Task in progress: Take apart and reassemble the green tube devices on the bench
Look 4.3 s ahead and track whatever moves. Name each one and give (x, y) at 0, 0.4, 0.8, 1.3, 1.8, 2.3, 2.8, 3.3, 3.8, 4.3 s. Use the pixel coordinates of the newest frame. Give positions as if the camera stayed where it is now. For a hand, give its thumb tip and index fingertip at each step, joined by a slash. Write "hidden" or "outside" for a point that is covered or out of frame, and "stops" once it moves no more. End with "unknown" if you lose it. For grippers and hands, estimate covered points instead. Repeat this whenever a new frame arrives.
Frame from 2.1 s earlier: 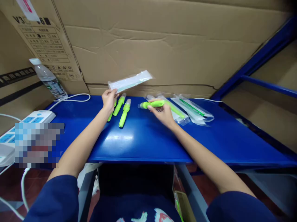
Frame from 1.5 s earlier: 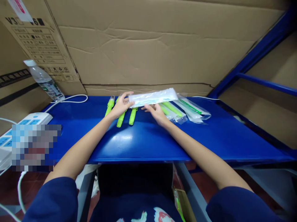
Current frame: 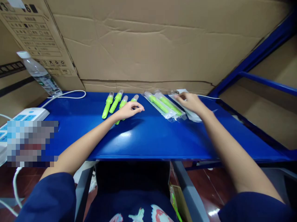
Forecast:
green tube device: (157, 103) (154, 100) (152, 102) (151, 106) (138, 101) (124, 95) (129, 105) (130, 106) (104, 103) (105, 97)
green tube device: (169, 104) (169, 104) (169, 104) (169, 104) (169, 104) (154, 107) (151, 109) (151, 110) (135, 94) (118, 96)
clear plastic sleeve with paper insert: (159, 106) (157, 104) (154, 103) (153, 106) (156, 106) (173, 108) stops
clear plastic sleeve with paper insert: (170, 105) (170, 105) (170, 105) (170, 105) (170, 105) (155, 109) (152, 110) (151, 112) (157, 108) (157, 106)
clear plastic cap: hidden hidden hidden hidden hidden (129, 91) (132, 104) (132, 106) (110, 85) (95, 76)
left hand: (143, 110)/(144, 111) (143, 108)/(144, 110) (136, 100)/(138, 98) (138, 97)/(136, 102) unknown
right hand: (174, 97)/(177, 101) (157, 109)/(163, 105) (162, 111)/(164, 100) (160, 114)/(160, 103) (164, 112)/(163, 106) (155, 115)/(153, 108) (156, 115)/(152, 108) (156, 115)/(151, 109) (162, 113)/(163, 107) (162, 104)/(165, 101)

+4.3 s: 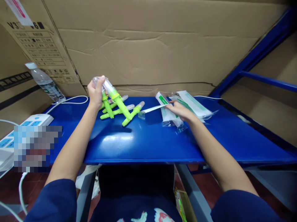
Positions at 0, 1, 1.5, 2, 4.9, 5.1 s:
green tube device: (133, 114) (133, 114) (133, 114) (121, 107) (121, 106) (124, 99)
green tube device: (105, 102) (155, 108) (148, 103) hidden (132, 104) (132, 104)
green tube device: (118, 101) (165, 107) (154, 106) hidden (124, 116) (123, 118)
green tube device: (116, 112) (116, 112) (122, 109) (115, 111) (114, 113) (118, 102)
green tube device: (114, 105) (114, 105) (120, 100) (114, 99) hidden (113, 101)
green tube device: (101, 107) (101, 107) (101, 107) (102, 118) (107, 113) (107, 113)
clear plastic sleeve with paper insert: (194, 104) (194, 104) (194, 104) (194, 104) (210, 105) (207, 103)
clear plastic sleeve with paper insert: (165, 109) (165, 109) (165, 109) (165, 109) (205, 108) (200, 107)
clear plastic sleeve with paper insert: (157, 109) (149, 118) (149, 118) (149, 118) (199, 108) (193, 109)
pile of clear plastic sleeves: (188, 107) (188, 107) (188, 107) (188, 107) (212, 111) (211, 110)
clear plastic cap: (96, 81) (149, 88) (148, 98) hidden (133, 95) (133, 95)
left hand: (102, 73)/(105, 81) (158, 79)/(158, 88) (130, 113)/(128, 101) (124, 103)/(114, 97) (122, 104)/(120, 99) (130, 108)/(127, 102)
right hand: (162, 106)/(166, 103) (155, 115)/(152, 110) (146, 106)/(148, 103) unknown

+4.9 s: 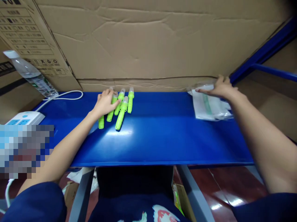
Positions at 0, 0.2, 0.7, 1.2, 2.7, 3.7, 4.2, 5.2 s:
green tube device: (119, 103) (122, 95) (121, 100) (121, 104) (131, 115) stops
green tube device: (130, 101) (130, 101) (133, 96) (160, 101) stops
green tube device: (122, 114) (121, 116) (138, 116) (135, 115) (149, 76) (154, 81) (161, 78) (154, 84)
green tube device: (111, 111) (115, 99) (111, 115) (111, 111) (116, 125) stops
green tube device: hidden (109, 97) (109, 97) (110, 97) (113, 104) stops
clear plastic cap: (126, 100) (126, 99) (128, 100) (130, 101) (136, 99) (127, 93) (131, 90) (119, 89)
clear plastic cap: (131, 90) (131, 90) (128, 91) (150, 93) (145, 96) stops
left hand: (120, 100)/(117, 95) (128, 105)/(125, 99) (125, 106)/(130, 101) (128, 103)/(128, 95) (144, 91)/(141, 96) (134, 87)/(135, 92) (132, 93)/(133, 88) (149, 93)/(143, 93)
right hand: (194, 83)/(217, 73) (170, 89)/(173, 85) (134, 103)/(132, 102) (145, 106)/(150, 107) (140, 78)/(142, 84) (157, 77)/(161, 76) (163, 75)/(166, 73) (157, 78)/(159, 79)

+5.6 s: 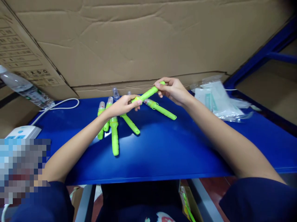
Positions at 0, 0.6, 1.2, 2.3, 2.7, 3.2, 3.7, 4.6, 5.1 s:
green tube device: (160, 109) (160, 109) (160, 109) (160, 109) (160, 109) (155, 107) (153, 101) (159, 94) (164, 95)
green tube device: (148, 94) (154, 108) (155, 107) (167, 97) (164, 100) (168, 99) stops
clear plastic cap: (144, 100) (144, 100) (144, 100) (144, 100) (144, 100) (143, 104) (138, 100) (133, 101) (124, 99)
small white LED module: hidden hidden hidden hidden hidden hidden hidden (133, 105) (127, 104)
left hand: (144, 102)/(143, 105) (141, 105)/(143, 96) (135, 99)/(134, 101) unknown
right hand: (151, 85)/(156, 86) (159, 94)/(163, 94) (152, 103)/(160, 102) (169, 95)/(177, 94) (167, 100)/(170, 98) (153, 109)/(154, 103) (158, 98)/(162, 104) (168, 94)/(171, 89) (171, 90)/(173, 87)

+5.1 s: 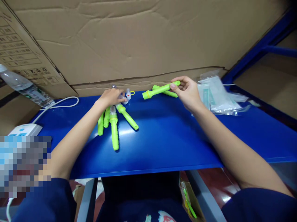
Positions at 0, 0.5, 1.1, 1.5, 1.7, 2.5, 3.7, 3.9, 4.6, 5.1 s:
green tube device: (161, 90) (163, 91) (161, 93) (162, 93) (163, 92) (163, 95) (168, 91) (166, 93) (159, 94) (148, 106)
clear plastic cap: (123, 96) (124, 90) (115, 92) (118, 90) (117, 90) (114, 91) stops
small white LED module: (125, 100) (126, 98) (126, 98) (126, 98) (127, 98) (128, 96) (125, 92) stops
left hand: (126, 100)/(123, 96) (126, 97)/(126, 90) (116, 101)/(115, 95) (123, 92)/(121, 90) (126, 94)/(122, 95) (127, 99)/(126, 97) (134, 98)/(133, 99) (131, 100)/(131, 101) (146, 96)/(142, 103) (143, 109)/(136, 117)
right hand: (168, 84)/(170, 82) (167, 85)/(170, 82) (165, 87)/(168, 84) (165, 87)/(167, 85) (165, 87)/(167, 84) (163, 89)/(166, 85) (166, 87)/(169, 83) (164, 88)/(167, 84) (165, 87)/(165, 87) (157, 95)/(158, 95)

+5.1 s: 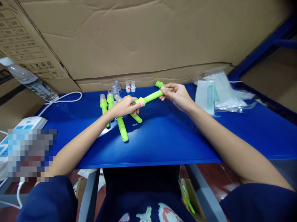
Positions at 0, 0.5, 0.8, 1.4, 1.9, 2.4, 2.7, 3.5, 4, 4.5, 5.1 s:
green tube device: (136, 117) (136, 117) (136, 117) (136, 117) (136, 117) (136, 117) (136, 117) (136, 117) (136, 117) (136, 117) (140, 108)
green tube device: (151, 97) (147, 97) (148, 96) (146, 99) (149, 100) (150, 99) (148, 99) (145, 99) (166, 93) (169, 91) (168, 91)
small yellow ring: hidden hidden hidden hidden hidden hidden hidden (128, 94) (136, 98) (139, 97) (139, 97)
left hand: (145, 104)/(139, 112) (135, 100)/(135, 93) (132, 94)/(133, 94) (129, 97)/(129, 99) (135, 100)/(132, 103) (138, 101)/(131, 96) (132, 98)/(130, 99) (128, 96)/(127, 99) (135, 99)/(136, 103) (130, 100)/(127, 102) (136, 112)/(136, 106)
right hand: (160, 89)/(161, 90) (155, 99)/(154, 98) (151, 102)/(149, 102) (148, 105)/(147, 107) (153, 103)/(149, 104) (159, 100)/(154, 102) (152, 103)/(153, 107) (147, 105)/(149, 111) (174, 95)/(169, 94) (174, 95)/(174, 92) (143, 112)/(143, 112)

